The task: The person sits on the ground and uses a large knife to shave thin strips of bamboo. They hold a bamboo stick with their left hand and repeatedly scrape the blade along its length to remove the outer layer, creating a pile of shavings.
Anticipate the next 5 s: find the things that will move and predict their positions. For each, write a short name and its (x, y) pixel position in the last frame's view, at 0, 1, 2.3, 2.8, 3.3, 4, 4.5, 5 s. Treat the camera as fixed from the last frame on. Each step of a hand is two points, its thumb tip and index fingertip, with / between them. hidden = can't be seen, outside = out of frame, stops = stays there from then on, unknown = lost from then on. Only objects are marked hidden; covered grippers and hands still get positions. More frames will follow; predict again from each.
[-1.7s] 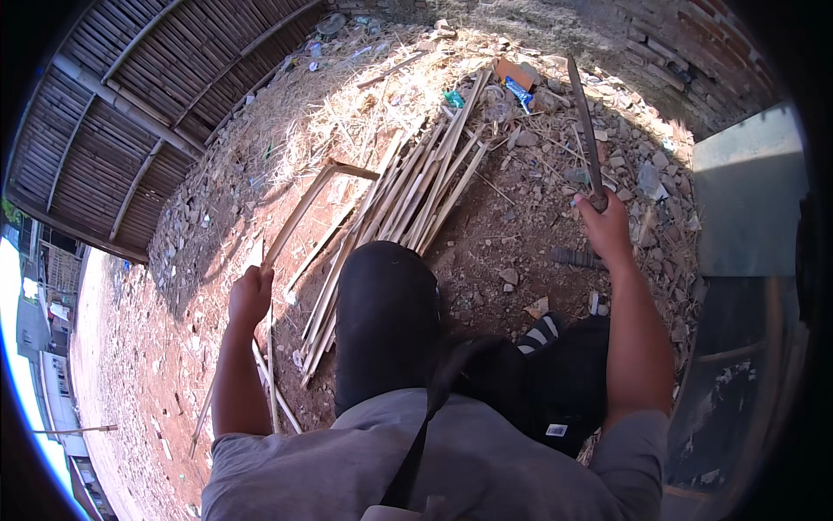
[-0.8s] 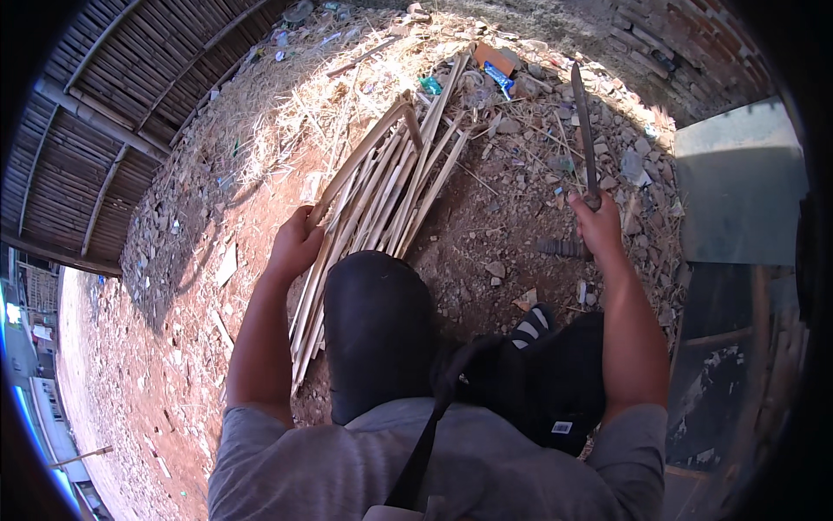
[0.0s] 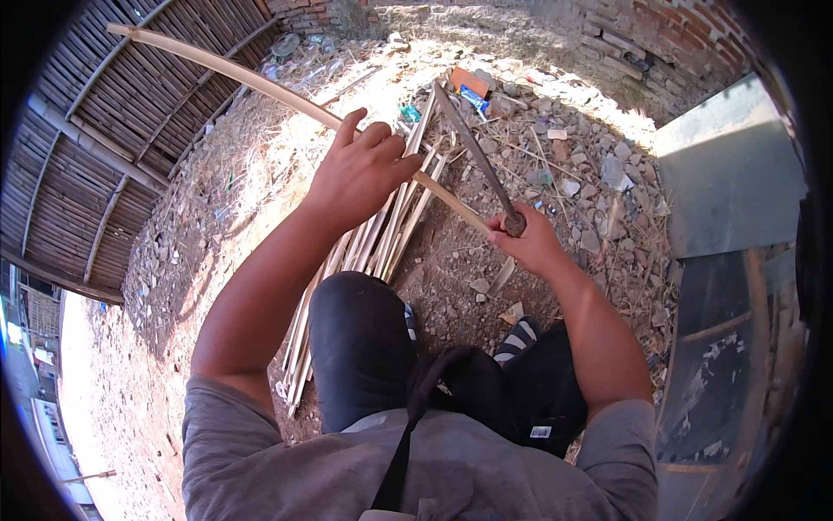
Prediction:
large knife: (476, 154) (585, 125) (408, 250) (416, 227) (401, 266) (443, 200) (407, 261) (414, 236)
long bamboo strip: (312, 111) (520, 144) (395, 248) (398, 246) (422, 273) (422, 250) (410, 247) (412, 250)
left hand: (398, 172)/(414, 163) (511, 210)/(509, 202) (307, 379)/(297, 390) (306, 382)/(298, 393) (311, 387)/(307, 405) (306, 383)/(310, 405) (317, 385)/(307, 392) (313, 376)/(307, 390)
right hand: (492, 234)/(498, 225) (531, 186)/(542, 194) (456, 280)/(470, 262) (468, 259)/(481, 247) (467, 274)/(475, 259) (491, 255)/(500, 238) (476, 274)/(485, 257) (481, 265)/(484, 252)

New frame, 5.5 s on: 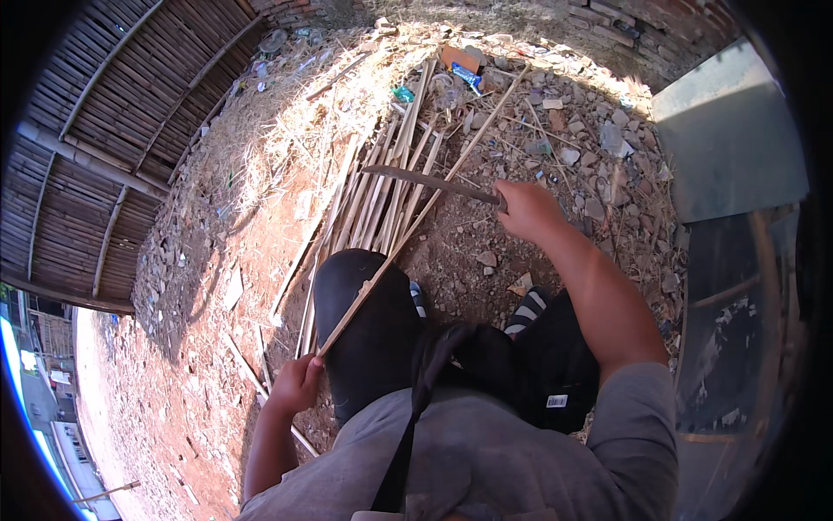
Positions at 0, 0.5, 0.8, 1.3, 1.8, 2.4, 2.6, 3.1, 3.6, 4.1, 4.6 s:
large knife: (435, 182) (415, 211) (436, 188) (458, 171) (492, 151) (417, 222) (449, 173) (460, 176) (459, 173) (452, 168) (444, 174)
long bamboo strip: (414, 228) (421, 221) (421, 227) (429, 230) (429, 226) stops
right hand: (502, 213)/(504, 200) (489, 231)/(491, 218) (501, 218)/(503, 205) (515, 208)/(519, 198) (524, 195)/(525, 178) (495, 237)/(495, 224) (512, 214)/(510, 203) (526, 209)/(522, 198) (524, 207)/(522, 198) (517, 208)/(512, 192) (508, 215)/(510, 198)

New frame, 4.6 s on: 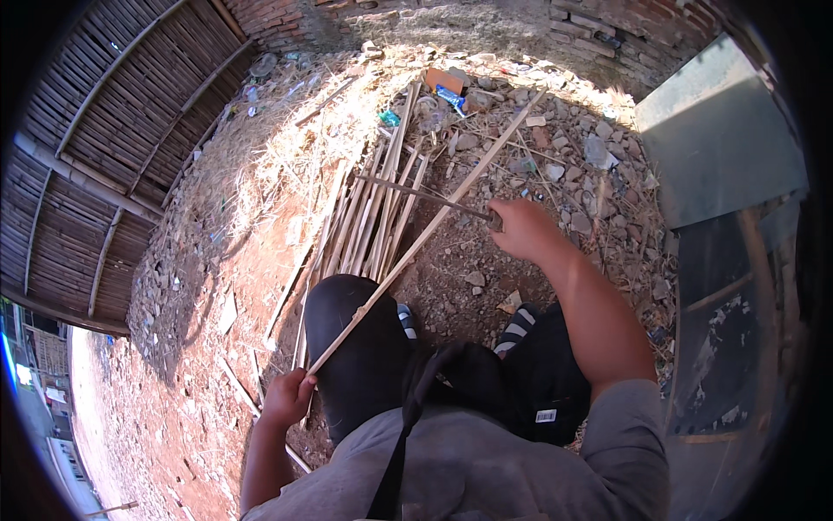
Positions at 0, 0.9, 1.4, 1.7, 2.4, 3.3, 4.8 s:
large knife: (428, 197) (471, 161) (475, 161) (403, 256) (483, 156) (470, 160) (414, 250)
right hand: (493, 234)/(494, 218) (517, 209)/(521, 197) (517, 206)/(521, 197) (481, 252)/(482, 240) (523, 206)/(526, 196) (525, 204)/(529, 196) (487, 254)/(492, 238)

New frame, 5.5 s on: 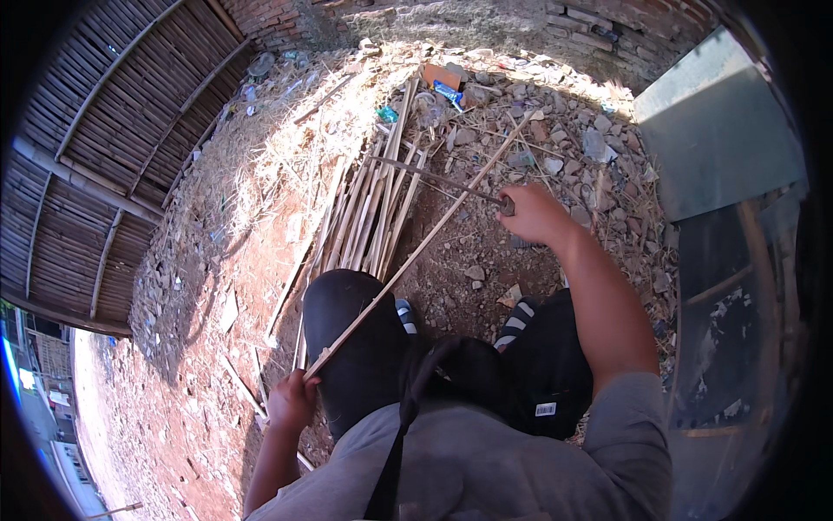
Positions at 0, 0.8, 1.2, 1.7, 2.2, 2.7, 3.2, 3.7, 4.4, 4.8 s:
large knife: (444, 180) (481, 176) (498, 153) (516, 162) (502, 167) (493, 146) (458, 186) (435, 204) (461, 180) (430, 227)
long bamboo strip: (413, 258) (415, 264) (412, 247) (414, 262) (418, 263) (405, 260) (390, 270) stops
left hand: (316, 377)/(303, 381) (314, 373)/(299, 378) (314, 369)/(300, 373) (309, 368)/(295, 374) (310, 371)/(295, 375) (298, 376)/(287, 380) (282, 389)/(271, 392) stops
right hand: (502, 219)/(504, 206) (521, 213)/(524, 203) (530, 203)/(534, 187) (549, 201)/(548, 189) (539, 207)/(539, 193) (541, 204)/(542, 187) (520, 213)/(519, 207) (508, 223)/(503, 211) (517, 221)/(511, 210) (505, 232)/(500, 223)

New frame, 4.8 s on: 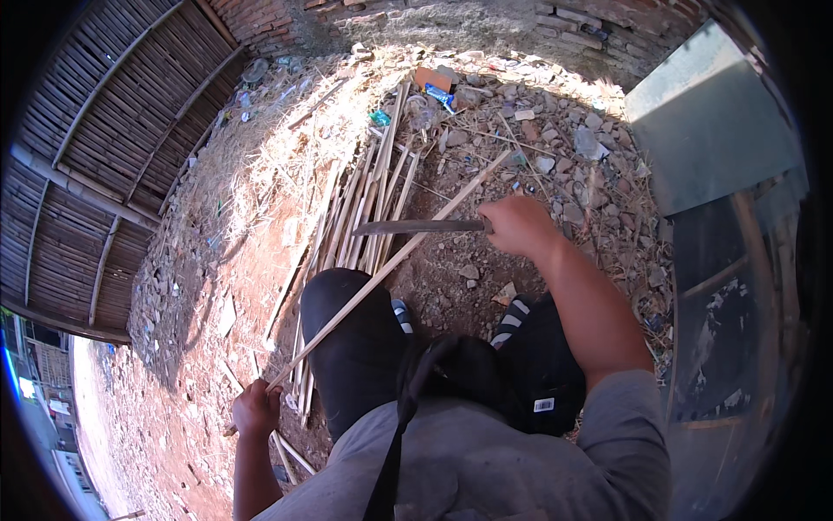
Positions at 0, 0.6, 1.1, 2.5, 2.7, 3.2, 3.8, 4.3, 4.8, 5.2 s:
large knife: (423, 227) (458, 169) (457, 171) (495, 165) (481, 145) (479, 161) (446, 194) (421, 222) (479, 173) (458, 175)
long bamboo strip: (383, 274) (378, 274) (382, 271) (351, 260) (375, 273) (378, 284) (387, 284) stops
left hand: (276, 389)/(265, 393) (278, 395)/(264, 397) (297, 377)/(282, 379) (279, 385)/(277, 397) (290, 382)/(283, 393) (291, 384)/(281, 393) (288, 377)/(278, 390) stops
right hand: (497, 230)/(492, 222) (514, 207)/(512, 192) (514, 211)/(508, 195) (526, 205)/(536, 187) (509, 196)/(515, 181) (519, 203)/(521, 190) (509, 222)/(502, 206) (499, 232)/(493, 214) (514, 217)/(507, 202) (512, 217)/(505, 203)

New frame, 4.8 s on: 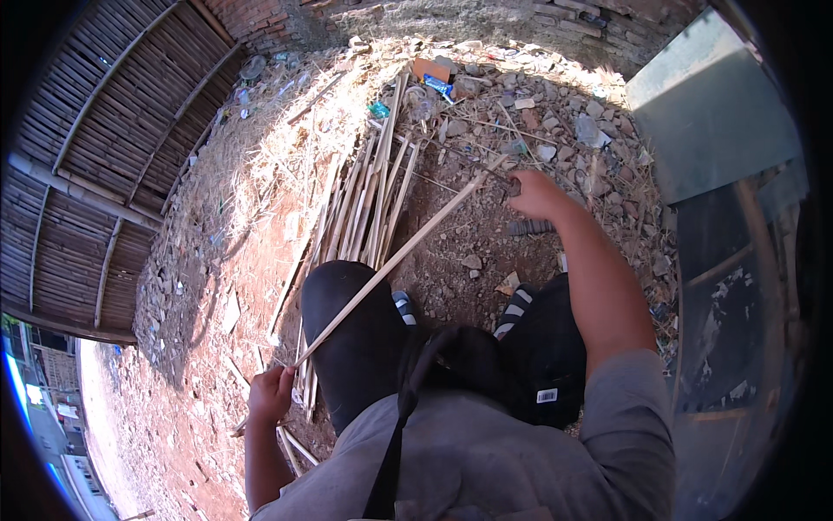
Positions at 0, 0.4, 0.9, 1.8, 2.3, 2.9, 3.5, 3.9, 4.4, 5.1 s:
large knife: (475, 163) (454, 165) (482, 157) (472, 149) (484, 148) (423, 211) (488, 152) (444, 180) (453, 167) (460, 160)
left hand: (291, 370)/(283, 388) (292, 371)/(284, 386) (295, 371)/(287, 385) (288, 371)/(281, 389) (291, 374)/(284, 387) (301, 373)/(291, 382) (301, 372)/(291, 381) (300, 373)/(292, 381) (301, 371)/(290, 379) (318, 381)/(293, 384)
right hand: (512, 206)/(505, 192) (510, 206)/(502, 192) (525, 199)/(518, 182) (528, 192)/(523, 176) (527, 192)/(524, 176) (506, 210)/(501, 197) (528, 195)/(525, 180) (519, 205)/(510, 190) (519, 201)/(514, 190) (525, 198)/(519, 183)

